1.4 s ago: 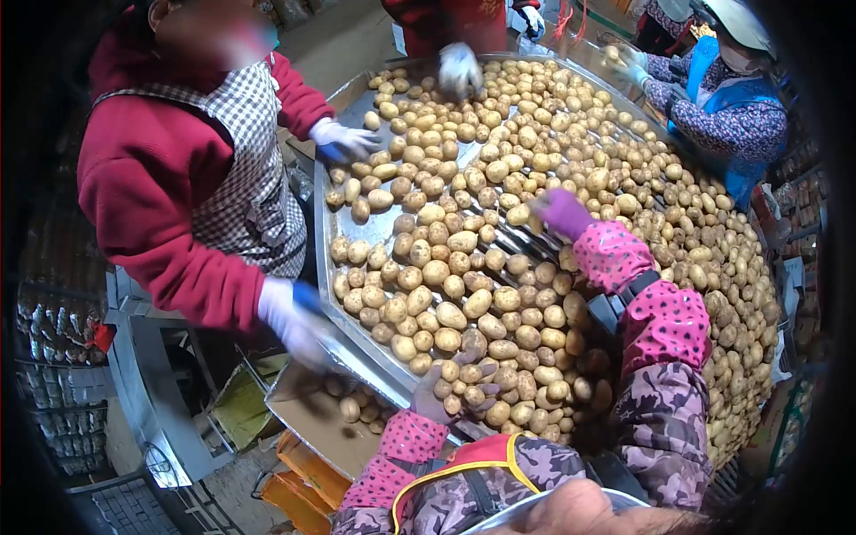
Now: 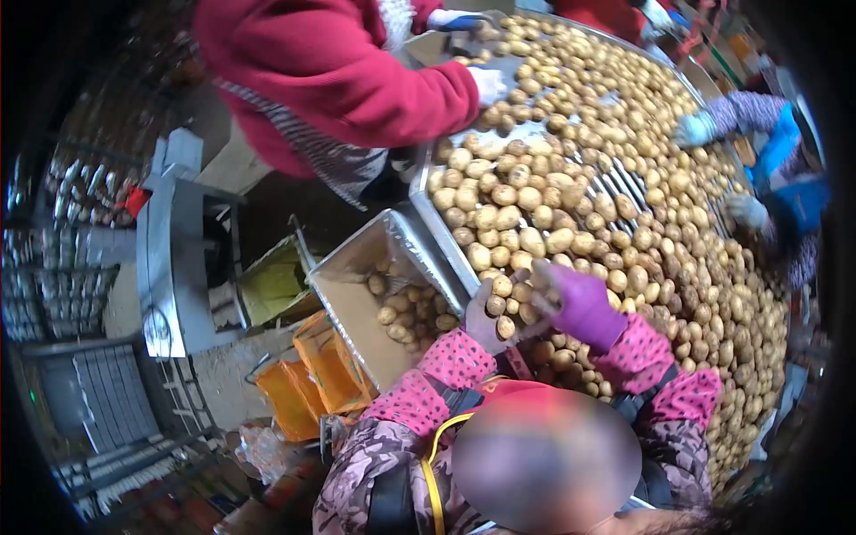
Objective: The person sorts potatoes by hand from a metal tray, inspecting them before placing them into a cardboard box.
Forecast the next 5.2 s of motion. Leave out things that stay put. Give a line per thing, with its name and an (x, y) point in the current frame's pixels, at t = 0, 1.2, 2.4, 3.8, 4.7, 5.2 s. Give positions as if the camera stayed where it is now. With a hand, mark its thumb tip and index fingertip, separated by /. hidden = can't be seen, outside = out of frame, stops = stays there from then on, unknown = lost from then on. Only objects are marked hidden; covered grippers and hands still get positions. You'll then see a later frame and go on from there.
handful of small potatoes: (511, 302) (386, 383) hidden hidden hidden hidden
handful of yellow potatoes: hidden hidden hidden (508, 333) (495, 281) (518, 289)
left hand: (494, 275)/(528, 270) (364, 373)/(386, 360) (356, 430)/(358, 431) (515, 301)/(530, 289) (489, 252)/(519, 247) (514, 258)/(549, 258)
right hand: (537, 297)/(540, 261) (451, 338)/(444, 305) (563, 353)/(570, 312) (551, 271)/(553, 247) (550, 219)/(551, 200) (587, 242)/(592, 218)

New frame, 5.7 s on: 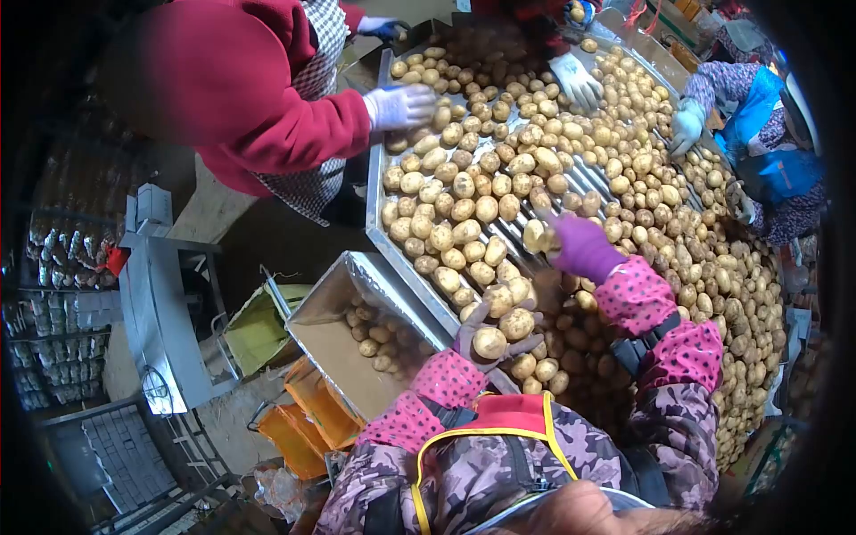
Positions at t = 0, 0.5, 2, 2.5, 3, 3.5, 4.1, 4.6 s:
handful of yellow potatoes: (500, 326) (397, 393) hidden hidden hidden hidden hidden hidden
pair of pale potatoes: (538, 237) (469, 327) (428, 351) (387, 385) hidden hidden hidden hidden
left hand: (484, 298)/(514, 288) (377, 372)/(398, 360) (405, 326)/(438, 316) (368, 386)/(382, 377) (455, 303)/(434, 267) (486, 326)/(483, 286) (452, 274)/(452, 247) (485, 332)/(492, 304)
right hand: (550, 244)/(542, 215) (475, 320)/(465, 286) (464, 245)/(471, 232) (520, 217)/(524, 196) (519, 315)/(501, 279) (596, 323)/(620, 273) (628, 255)/(648, 225) (559, 373)/(569, 331)

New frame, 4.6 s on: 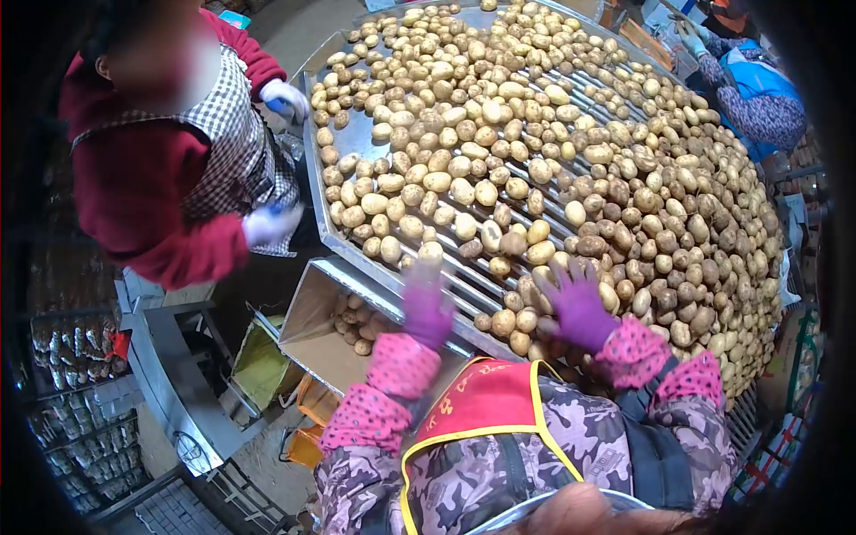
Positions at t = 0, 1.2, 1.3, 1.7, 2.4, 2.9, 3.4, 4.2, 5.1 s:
small brown potato: hidden (451, 331) (430, 340) (371, 400) hidden hidden hidden hidden hidden
pair of small potatoes: hidden hidden hidden hidden hidden hidden hidden (419, 310) (406, 362)
left hand: (450, 300)/(447, 271) (439, 311)/(460, 305) (410, 323)/(438, 314) (367, 405)/(368, 386) (381, 445)/(376, 440) (484, 302)/(486, 277) (441, 273)/(433, 246) (412, 290)/(423, 286) (381, 353)/(399, 340)
right hand: (535, 318)/(531, 274) (459, 248)/(464, 238) (420, 268)/(411, 256) (433, 275)/(417, 268) (511, 264)/(505, 239) (551, 312)/(557, 260) (510, 321)/(505, 285) (455, 315)/(440, 301) (399, 264)/(386, 260)

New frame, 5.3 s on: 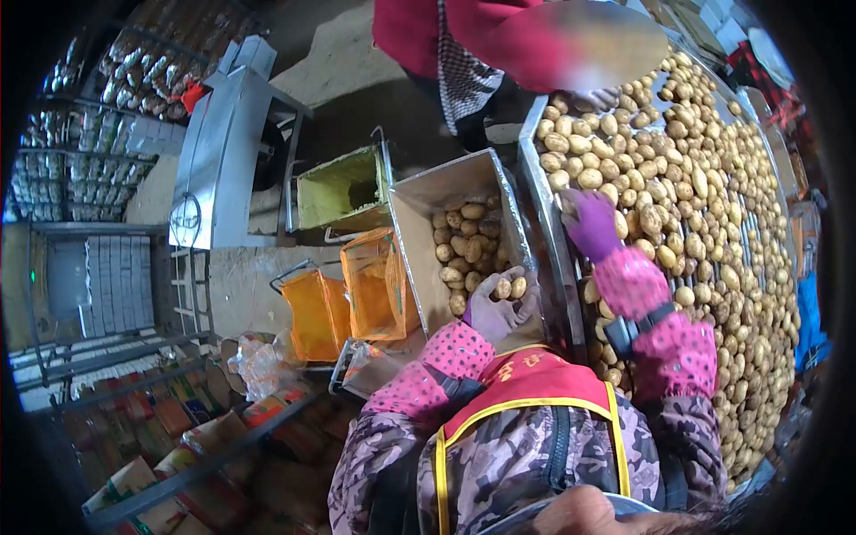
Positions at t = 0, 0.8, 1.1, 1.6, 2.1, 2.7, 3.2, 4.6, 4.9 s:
pair of small potatoes: (510, 288) (370, 265) hidden hidden hidden hidden hidden hidden hidden
large rough brown potato: hidden hidden hidden hidden (673, 229) (557, 270) (371, 294) hidden hidden
pair of oval potatoes: hidden hidden hidden hidden hidden hidden hidden (575, 298) (488, 339)
left hand: (492, 273)/(517, 270) (365, 258)/(379, 258) (474, 236)/(477, 217) (600, 280)/(621, 249) (594, 247)/(610, 214) (532, 246)/(559, 242) (383, 301)/(376, 296) (575, 274)/(589, 263) (464, 298)/(504, 298)
right hand: (567, 212)/(565, 195) (617, 269)/(631, 244) (651, 387)/(679, 367) (608, 311)/(629, 280) (669, 240)/(680, 213) (628, 240)/(636, 210) (635, 287)/(654, 254) (615, 253)/(609, 254) (574, 227)/(563, 198)

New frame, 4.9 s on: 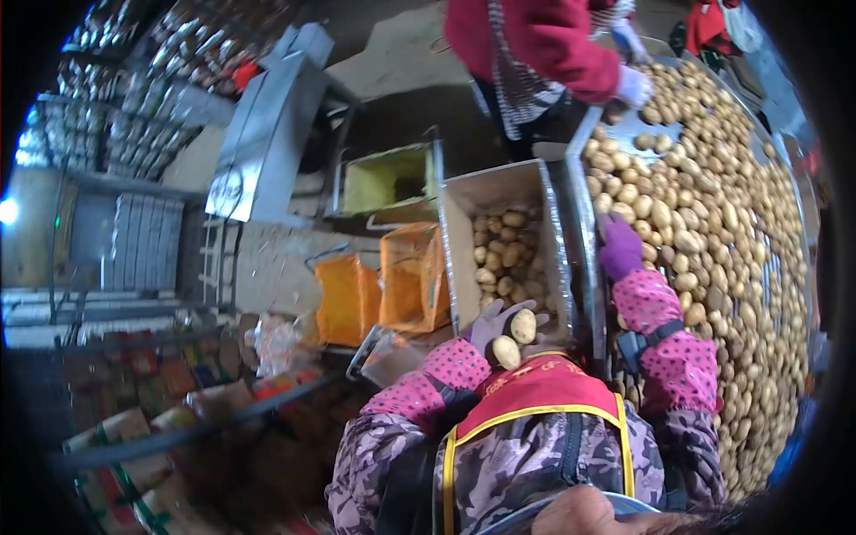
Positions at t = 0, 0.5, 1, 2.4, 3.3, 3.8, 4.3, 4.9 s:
pair of oval potatoes: (515, 338) (472, 310) hidden hidden hidden hidden hidden hidden
round yellow potato: hidden (619, 273) (503, 302) hidden hidden hidden hidden hidden
handful of oblong potatoes: hidden hidden hidden hidden (609, 268) (630, 258) (650, 258) (639, 274)
left hand: (499, 296)/(535, 301) (432, 291)/(465, 277) (518, 318)/(501, 276) (588, 263)/(589, 238) (615, 255)/(621, 235) (627, 235)/(642, 233) (641, 221)/(659, 232) (634, 239)/(656, 250)
right hand: (608, 244)/(601, 215) (635, 270)/(622, 252) (531, 308)/(525, 289) (635, 282)/(641, 265) (625, 221)/(629, 214) (674, 229)/(680, 218) (682, 255)/(681, 242) (691, 201)/(693, 190)

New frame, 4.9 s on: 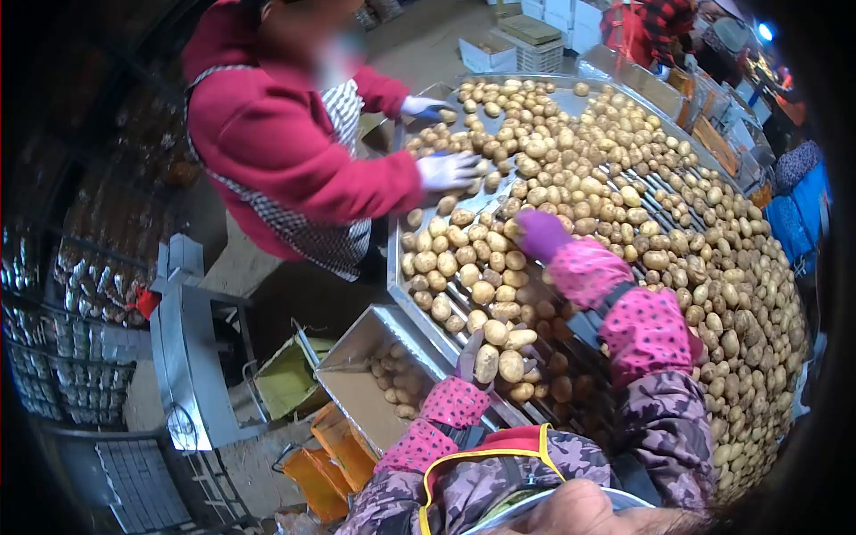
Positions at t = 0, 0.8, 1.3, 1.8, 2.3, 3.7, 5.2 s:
handful of oblong potatoes: (502, 352) (507, 352) (508, 348) (429, 428) (374, 400) hidden hidden
handful of tan potatoes: hidden (586, 195) (578, 208) (492, 418) hidden hidden hidden
left hand: (476, 329)/(506, 318) (486, 325)/(515, 320) (489, 323)/(518, 320) (409, 416)/(430, 401) (363, 413)/(359, 401) (554, 290)/(552, 253) (524, 321)/(532, 314)
right hand: (520, 235)/(517, 222) (584, 209)/(586, 192) (572, 214)/(583, 190) (508, 387)/(489, 413) (476, 421)/(477, 400) (562, 265)/(573, 235) (517, 203)/(504, 177)

